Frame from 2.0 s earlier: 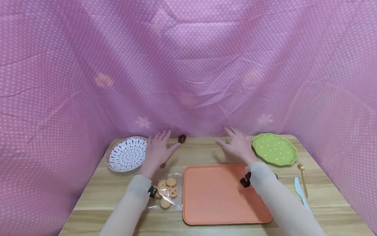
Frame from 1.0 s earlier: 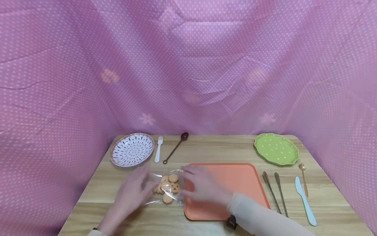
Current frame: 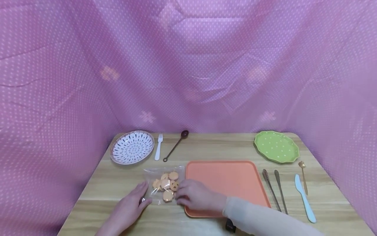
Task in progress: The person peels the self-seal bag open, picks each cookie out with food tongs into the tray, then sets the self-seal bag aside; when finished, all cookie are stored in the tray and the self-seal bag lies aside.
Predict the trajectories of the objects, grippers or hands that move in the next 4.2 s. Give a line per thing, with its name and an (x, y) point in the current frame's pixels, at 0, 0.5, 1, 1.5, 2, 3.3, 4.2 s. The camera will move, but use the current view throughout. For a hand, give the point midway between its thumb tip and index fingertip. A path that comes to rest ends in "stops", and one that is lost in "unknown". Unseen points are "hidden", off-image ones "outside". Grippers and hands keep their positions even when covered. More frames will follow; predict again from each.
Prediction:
left hand: (147, 190) (143, 191) (140, 191) (140, 191) (140, 191) (139, 191) (148, 181)
right hand: (173, 202) (171, 201) (176, 199) (173, 195) (169, 183) (176, 184) (176, 183)

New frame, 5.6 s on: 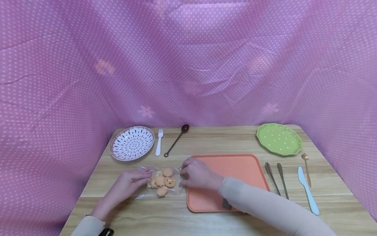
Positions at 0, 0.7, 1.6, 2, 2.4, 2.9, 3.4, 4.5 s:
metal food tongs: (279, 183) (279, 183) (279, 183) (280, 184) (285, 176) (232, 167) (195, 176) (199, 173)
smiley face cookie: (170, 182) (170, 182) (170, 182) (170, 182) (170, 182) (170, 182) (170, 182) (183, 174)
right hand: (177, 179) (186, 170) (277, 181) (277, 187) (280, 180) (231, 169) (195, 176) (201, 173)

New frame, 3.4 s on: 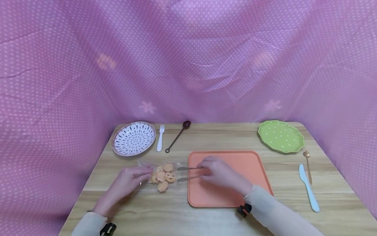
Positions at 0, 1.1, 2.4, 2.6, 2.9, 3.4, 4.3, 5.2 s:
metal food tongs: (196, 173) (200, 169) (205, 167) (195, 166) (187, 166) (184, 165) (182, 166) (230, 164)
smiley face cookie: (170, 177) (184, 170) (204, 170) stops
swirl cookie: (168, 168) (168, 168) (168, 168) (168, 168) (168, 168) (168, 168) (169, 166) (215, 164)
right hand: (196, 173) (202, 170) (207, 167) (195, 167) (188, 167) (184, 165) (183, 165) (230, 165)

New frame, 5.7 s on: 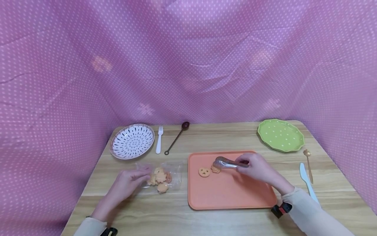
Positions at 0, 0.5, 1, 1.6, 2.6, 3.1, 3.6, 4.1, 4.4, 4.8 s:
metal food tongs: (232, 164) (209, 166) (182, 172) (175, 173) (203, 166) (240, 163) (246, 167) (237, 162) (211, 166) (191, 170)
flower-shaped cookie: (161, 177) (161, 177) (161, 177) (160, 176) (187, 167) (223, 162) (230, 165) stops
right hand: (233, 166) (209, 166) (185, 171) (177, 172) (203, 167) (240, 164) (247, 168) (237, 163) (212, 167) (192, 170)

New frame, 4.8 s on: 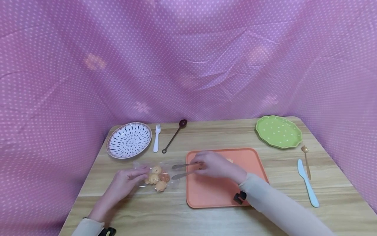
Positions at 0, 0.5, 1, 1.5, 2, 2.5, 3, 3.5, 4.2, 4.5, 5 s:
metal food tongs: (188, 169) (179, 171) (177, 171) (179, 170) (177, 170) (183, 168) (216, 177) (224, 185) (206, 171) (191, 169) (178, 176)
brown pretzel-shaped cookie: (165, 177) (165, 177) (163, 175) (165, 174) (164, 174) (169, 172) (201, 180) (207, 187) stops
right hand: (190, 169) (181, 170) (179, 170) (182, 169) (179, 170) (184, 168) (218, 177) (225, 185) (208, 173) (191, 169) (180, 173)

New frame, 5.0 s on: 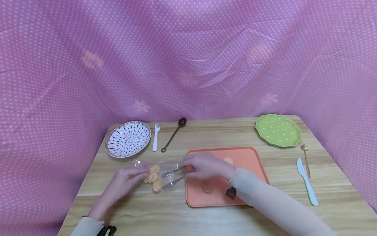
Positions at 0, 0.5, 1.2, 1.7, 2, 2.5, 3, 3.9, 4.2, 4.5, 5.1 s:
metal food tongs: (177, 175) (171, 178) (175, 177) (186, 173) (197, 166) (232, 170) (242, 177) (222, 166) (192, 168) (180, 171) (171, 173)
plain round cookie: (157, 186) (155, 188) (158, 186) (168, 180) (180, 171) (212, 174) (221, 181) (222, 181) (222, 181) (222, 181) hidden
right hand: (179, 172) (173, 175) (178, 175) (189, 170) (201, 166) (235, 169) (244, 176) (224, 165) (194, 167) (182, 169) (175, 172)

